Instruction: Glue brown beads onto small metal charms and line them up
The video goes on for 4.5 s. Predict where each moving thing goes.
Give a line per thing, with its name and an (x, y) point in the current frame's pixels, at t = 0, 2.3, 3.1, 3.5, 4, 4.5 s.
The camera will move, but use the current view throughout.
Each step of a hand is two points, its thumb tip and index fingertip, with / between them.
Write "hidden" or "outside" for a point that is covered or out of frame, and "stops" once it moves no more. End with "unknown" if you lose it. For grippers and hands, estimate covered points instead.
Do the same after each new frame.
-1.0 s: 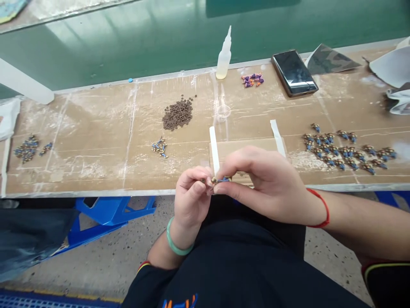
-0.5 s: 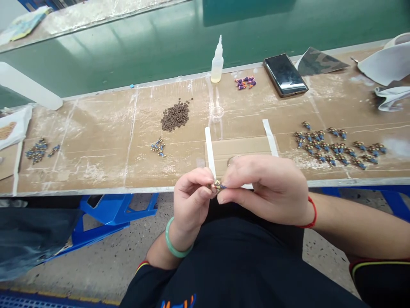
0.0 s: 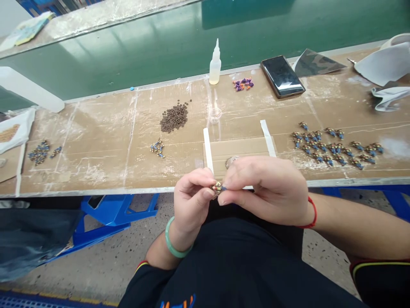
blue and gold charm: (220, 187) (272, 244) (287, 256) (289, 241) (296, 249) (304, 252)
small brown bead: (213, 188) hidden (277, 260) (280, 245) (287, 252) hidden
left hand: (213, 191)/(213, 187) (264, 276)/(272, 264) (263, 276)/(297, 284) (270, 269)/(295, 265) (272, 271)/(309, 273) unknown
right hand: (214, 201)/(231, 199) (276, 261)/(293, 288) (284, 270)/(302, 293) (286, 253)/(302, 276) (286, 259)/(308, 284) (294, 263)/(318, 293)

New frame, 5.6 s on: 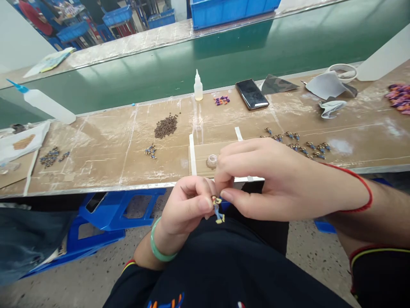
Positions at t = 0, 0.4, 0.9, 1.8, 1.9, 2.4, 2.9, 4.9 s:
blue and gold charm: (218, 210) (225, 215) (228, 217) (242, 226) (245, 226) (253, 216) (278, 210) hidden
left hand: (215, 201)/(201, 216) (222, 206)/(206, 216) (227, 209)/(209, 217) (249, 225)/(223, 228) (249, 225)/(223, 228) (266, 224)/(238, 223) (290, 219)/(265, 218) (147, 156)/(146, 159)
right hand: (225, 183)/(227, 201) (228, 190)/(236, 212) (232, 192)/(241, 217) (242, 198)/(246, 218) (245, 198)/(246, 218) (273, 197)/(302, 209) (284, 215)/(273, 189) unknown

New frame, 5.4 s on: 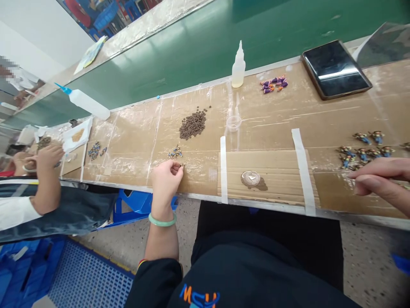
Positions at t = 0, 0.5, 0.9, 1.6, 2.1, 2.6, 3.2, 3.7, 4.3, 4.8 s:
blue and gold charm: hidden (205, 161) (225, 175) (227, 172) stops
small brown bead: hidden hidden hidden hidden hidden (256, 182) hidden hidden hidden (277, 223)
thin wooden toothpick: hidden (345, 176) (354, 176) (349, 176) (345, 176) hidden hidden hidden (282, 190) (294, 202)
left hand: (180, 169)/(180, 169) (203, 164)/(203, 168) (229, 177)/(228, 175) (186, 139)/(187, 139) (188, 139)/(189, 142) (265, 187)/(237, 186) (285, 204)/(266, 200) (289, 208)/(283, 196) (292, 216)/(277, 207) (286, 230)/(278, 224)

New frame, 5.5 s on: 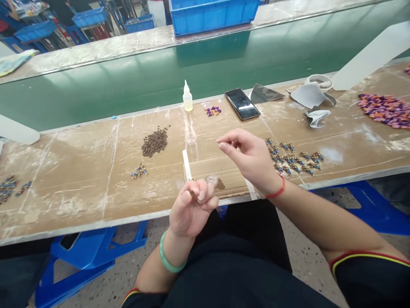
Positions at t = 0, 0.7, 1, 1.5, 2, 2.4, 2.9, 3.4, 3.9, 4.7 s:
small brown bead: (193, 194) (163, 182) (164, 186) (188, 196) (202, 195) (203, 196) (203, 194) (199, 193) (197, 192) (200, 194)
thin wooden toothpick: (217, 143) (194, 131) (209, 152) (214, 176) (210, 185) (207, 189) (209, 190) (220, 172) (218, 175) (206, 187)
left hand: (194, 191)/(198, 201) (161, 179)/(167, 184) (162, 183)/(168, 188) (187, 192)/(191, 197) (200, 194)/(201, 197) (200, 195)/(202, 198) (202, 192)/(206, 199) (201, 191)/(203, 196) (199, 188)/(201, 195) (199, 192)/(201, 200)
right hand: (217, 146)/(218, 148) (194, 125)/(200, 131) (203, 148)/(216, 152) (208, 179)/(222, 176) (217, 176)/(224, 187) (210, 187)/(219, 188) (217, 192)/(223, 194) (222, 167)/(232, 172) (218, 171)/(227, 174) (211, 183)/(218, 188)

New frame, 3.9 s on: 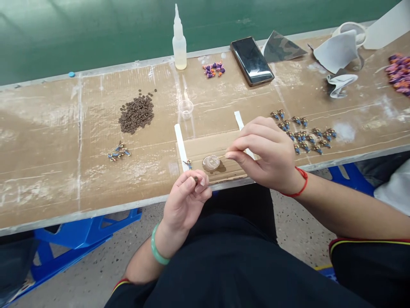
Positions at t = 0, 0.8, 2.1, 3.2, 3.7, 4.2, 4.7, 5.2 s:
blue and gold charm: (188, 163) (188, 163) (188, 163) hidden (213, 223) (230, 270) (253, 290) (256, 295)
small brown bead: (195, 181) (200, 184) (168, 189) (128, 211) (178, 231) (210, 249) (233, 275) (238, 277)
thin wooden toothpick: (222, 157) (212, 179) (188, 101) hidden hidden hidden hidden hidden
left hand: (198, 177)/(200, 183) (199, 182)/(200, 190) (166, 188)/(173, 188) (122, 219)/(134, 206) (172, 240)/(179, 227) (209, 261)/(207, 237) (231, 285)/(232, 268) (238, 288)/(238, 271)
right hand: (223, 153)/(234, 156) (222, 174)/(231, 181) (189, 89)/(192, 98) (173, 166)/(169, 169) (215, 223)/(213, 227) (235, 257)/(235, 265) (259, 277)/outside (266, 289)/outside

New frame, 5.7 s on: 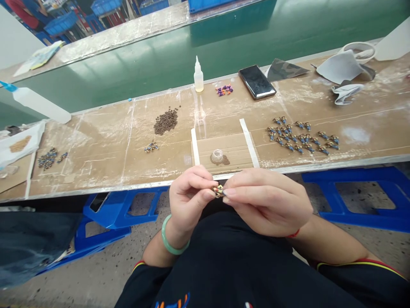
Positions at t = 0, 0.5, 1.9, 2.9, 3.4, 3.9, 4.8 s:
blue and gold charm: (220, 191) (222, 184) (224, 191) (220, 192) (229, 191) (238, 190) (237, 177)
small brown bead: (215, 190) (217, 186) (212, 193) hidden hidden hidden (228, 179)
left hand: (213, 192)/(219, 190) (209, 198)/(220, 185) (208, 201)/(218, 191) (218, 198)/(213, 192) unknown
right hand: (227, 196)/(226, 204) (231, 193)/(226, 198) (241, 216)/(222, 205) (232, 215)/(218, 206) unknown

